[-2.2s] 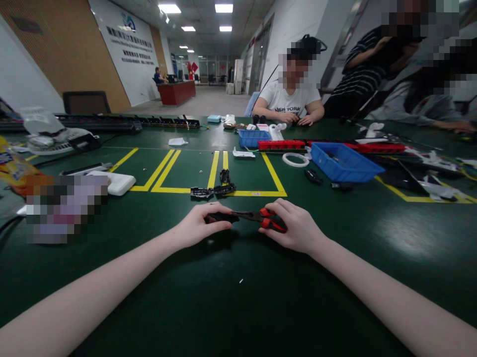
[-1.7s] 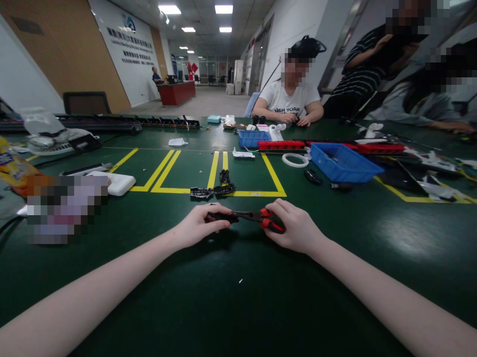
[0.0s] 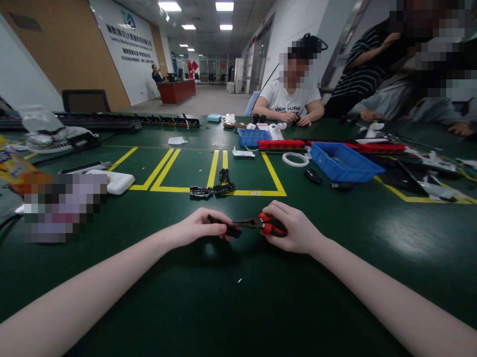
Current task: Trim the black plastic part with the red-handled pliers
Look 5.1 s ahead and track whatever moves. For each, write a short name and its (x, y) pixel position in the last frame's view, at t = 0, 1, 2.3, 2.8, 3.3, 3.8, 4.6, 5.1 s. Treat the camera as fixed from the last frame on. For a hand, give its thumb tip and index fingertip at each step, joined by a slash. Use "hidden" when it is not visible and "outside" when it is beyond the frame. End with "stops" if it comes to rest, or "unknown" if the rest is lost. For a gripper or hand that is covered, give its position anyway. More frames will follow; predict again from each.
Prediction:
black plastic part: (225, 227) (223, 219) (227, 216) (228, 223) (228, 231) (227, 234) (227, 224) (226, 223)
left hand: (228, 229)/(236, 228) (232, 223)/(237, 214) (228, 218)/(239, 208) (225, 235)/(241, 205) (234, 251)/(241, 213) (237, 254)/(243, 215) (237, 242)/(236, 213) (236, 241)/(235, 212)
right hand: (265, 233)/(261, 217) (265, 225)/(265, 210) (267, 224)/(265, 208) (266, 226)/(264, 211) (266, 227)/(263, 212) (265, 228)/(262, 213) (267, 223)/(266, 209) (267, 222)/(266, 207)

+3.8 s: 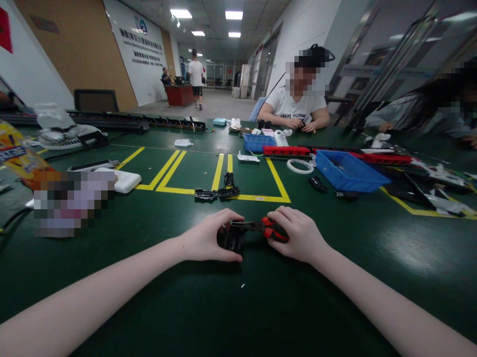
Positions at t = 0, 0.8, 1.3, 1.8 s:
black plastic part: (232, 238) (232, 229) stops
left hand: (241, 259)/(248, 221) (242, 247)/(241, 217) stops

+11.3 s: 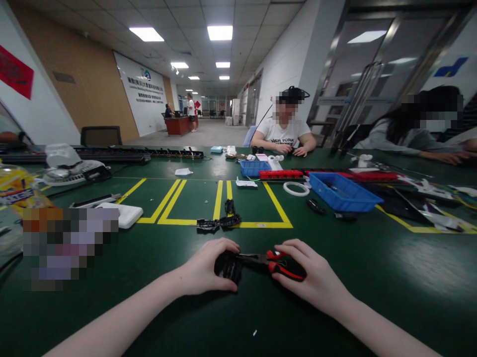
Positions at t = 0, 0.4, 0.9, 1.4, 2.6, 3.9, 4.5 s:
left hand: (235, 290)/(240, 253) (235, 288)/(242, 249) (238, 283)/(245, 246) (231, 276)/(245, 244) (230, 272)/(247, 251) (233, 267)/(249, 251) (233, 268)/(249, 253)

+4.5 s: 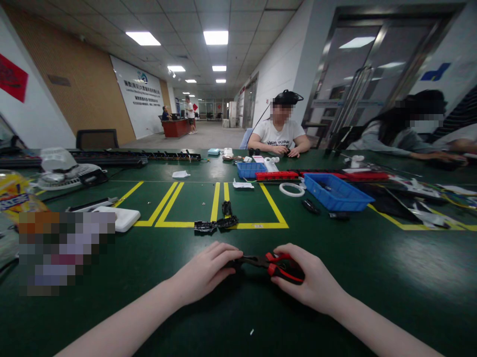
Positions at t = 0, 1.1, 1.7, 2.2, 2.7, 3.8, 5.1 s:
left hand: (230, 268)/(246, 253) (229, 266)/(244, 250) (228, 267)/(245, 249) (228, 268)/(245, 253) (230, 265)/(245, 251) (229, 266)/(243, 252) (223, 252)/(233, 247)

